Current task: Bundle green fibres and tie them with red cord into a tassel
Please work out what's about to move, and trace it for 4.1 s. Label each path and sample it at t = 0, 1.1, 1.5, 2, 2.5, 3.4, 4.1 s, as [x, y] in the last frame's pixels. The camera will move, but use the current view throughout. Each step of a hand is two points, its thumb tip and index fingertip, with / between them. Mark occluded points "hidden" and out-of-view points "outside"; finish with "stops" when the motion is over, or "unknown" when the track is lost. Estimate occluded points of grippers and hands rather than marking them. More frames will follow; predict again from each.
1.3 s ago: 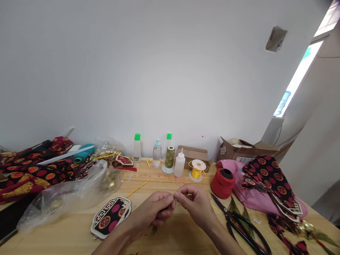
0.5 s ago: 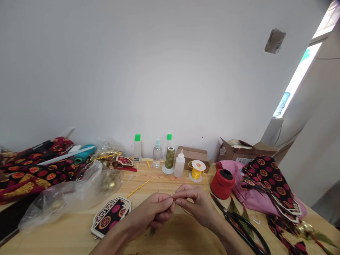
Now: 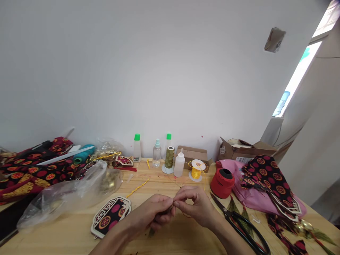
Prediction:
red cord: [174, 203] [167, 187] [169, 189] [176, 192] [177, 200] [173, 199] [173, 188]
green fibre bundle: [152, 232] [150, 217] hidden hidden hidden hidden hidden
left hand: [173, 198]/[171, 215] [165, 184]/[162, 196] [169, 189]/[164, 200] [174, 197]/[170, 210] [178, 205]/[175, 219] [173, 205]/[174, 215] [171, 191]/[170, 202]
right hand: [175, 203]/[169, 206] [173, 199]/[170, 207] [177, 204]/[173, 205] [180, 185]/[177, 192] [175, 194]/[172, 199] [177, 200]/[175, 204] [179, 192]/[182, 196]

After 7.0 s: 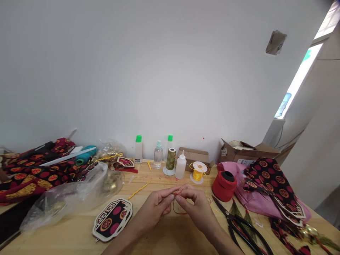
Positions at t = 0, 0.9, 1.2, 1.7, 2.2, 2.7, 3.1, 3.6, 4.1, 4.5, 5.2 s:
red cord: [175, 197] [174, 193] [175, 199] [176, 210] [176, 210] [175, 217] [178, 217] [179, 211] [174, 190] [172, 193] [183, 201]
green fibre bundle: hidden hidden hidden [152, 237] [151, 240] [152, 243] [152, 243] [153, 242] [153, 226] hidden hidden
left hand: [175, 195]/[181, 190] [175, 192]/[173, 202] [177, 199]/[175, 211] [178, 207]/[179, 219] [175, 210]/[174, 222] [178, 212]/[175, 223] [180, 215]/[170, 225] [177, 208]/[175, 222] [170, 191]/[170, 201] [171, 189]/[170, 201] [180, 204]/[179, 221]
right hand: [176, 196]/[174, 201] [177, 200]/[173, 205] [178, 200]/[176, 204] [177, 208]/[173, 214] [176, 210]/[175, 217] [178, 218]/[176, 221] [181, 218]/[178, 219] [180, 215]/[176, 207] [184, 197]/[180, 195] [180, 202]/[180, 207] [183, 197]/[183, 201]

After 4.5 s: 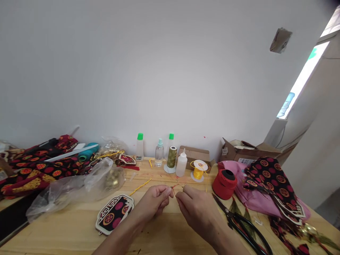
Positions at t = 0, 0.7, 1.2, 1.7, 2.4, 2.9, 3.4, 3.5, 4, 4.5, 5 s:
red cord: [173, 190] [184, 198] [177, 191] [184, 199] [180, 192] [181, 192] [182, 192] [183, 194] [183, 197] [183, 197] [177, 184]
green fibre bundle: hidden hidden hidden hidden hidden hidden hidden hidden [175, 205] [171, 204] [169, 202]
left hand: [172, 186]/[171, 198] [181, 200]/[179, 217] [175, 190]/[176, 204] [182, 201]/[178, 219] [178, 193]/[177, 206] [181, 194]/[177, 207] [182, 194]/[179, 205] [182, 196]/[177, 210] [179, 196]/[181, 208] [184, 200]/[178, 211] [175, 185]/[178, 193]
right hand: [181, 199]/[181, 203] [183, 194]/[184, 197] [183, 207]/[179, 208] [185, 187]/[184, 193] [187, 203]/[184, 205] [185, 203]/[182, 204] [185, 196]/[185, 190] [183, 198]/[183, 188] [185, 196]/[183, 199] [184, 195]/[182, 198] [183, 198]/[180, 205]

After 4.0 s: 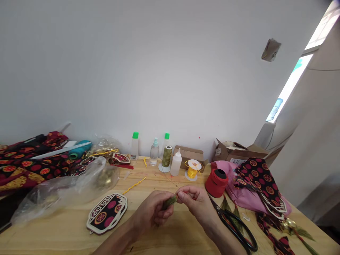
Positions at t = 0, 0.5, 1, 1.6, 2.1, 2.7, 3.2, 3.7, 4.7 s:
red cord: [177, 195] [176, 195] [172, 183] [173, 185] [173, 186] [175, 187] [175, 187] [176, 186] [172, 184]
green fibre bundle: [169, 203] [165, 202] [163, 199] [160, 196] [160, 198] [163, 199] [163, 201] [162, 198] hidden
left hand: [173, 194]/[174, 205] [178, 197]/[171, 208] [169, 184]/[172, 191] [173, 189]/[176, 197] [172, 191]/[177, 200] [175, 193]/[180, 202] [175, 194]/[179, 202] [175, 191]/[171, 206] [170, 186]/[173, 194]
right hand: [178, 193]/[177, 196] [178, 193]/[176, 195] [177, 196]/[173, 203] [176, 190]/[174, 192] [177, 187]/[176, 191] [179, 191]/[177, 192] [180, 190]/[176, 194] [180, 192]/[176, 198] [182, 188]/[177, 185]

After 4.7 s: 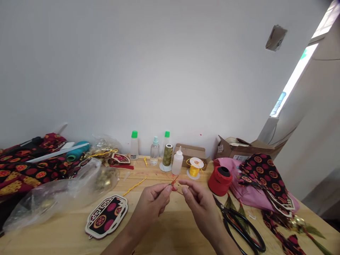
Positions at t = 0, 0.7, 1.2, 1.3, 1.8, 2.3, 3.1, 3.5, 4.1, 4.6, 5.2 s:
red cord: [174, 184] [181, 193] [174, 186] [176, 187] [177, 197] [181, 214] [179, 213] [173, 199] [177, 210] [176, 210] [175, 208]
left hand: [171, 187]/[175, 195] [178, 195]/[178, 211] [172, 187]/[177, 195] [174, 189]/[178, 198] [175, 198]/[175, 211] [178, 215]/[178, 232] [178, 215]/[177, 231] [170, 201]/[170, 214] [175, 210]/[172, 223] [174, 211]/[173, 225] [175, 208]/[172, 221]
right hand: [184, 189]/[178, 185] [182, 190]/[182, 194] [186, 197]/[178, 196] [187, 198]/[179, 197] [188, 199]/[181, 201] [178, 205]/[178, 212] [176, 204]/[176, 211] [175, 201]/[174, 205] [183, 200]/[178, 205] [177, 201]/[176, 208] [181, 203]/[177, 205]

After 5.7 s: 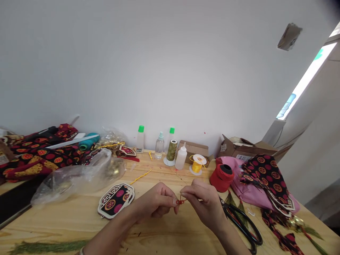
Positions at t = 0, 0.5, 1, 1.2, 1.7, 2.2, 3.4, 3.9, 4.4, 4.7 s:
red cord: [180, 202] [174, 183] [167, 171] [166, 170] [169, 172] [175, 180] [179, 179] [173, 177] [171, 174] [168, 173]
left hand: [179, 201]/[177, 213] [172, 183]/[172, 194] [163, 170]/[161, 180] [162, 170]/[162, 178] [167, 173]/[163, 186] [174, 181]/[175, 190] [177, 182]/[178, 194] [172, 176]/[174, 185] [168, 173]/[171, 180] [167, 173]/[168, 184]
right hand: [184, 192]/[180, 196] [179, 195]/[173, 198] [183, 188]/[182, 197] [186, 188]/[184, 196] [174, 181]/[170, 171] [177, 179]/[174, 182] [179, 180]/[177, 182] [179, 184]/[174, 188] [178, 188]/[172, 189] [179, 188]/[174, 190]

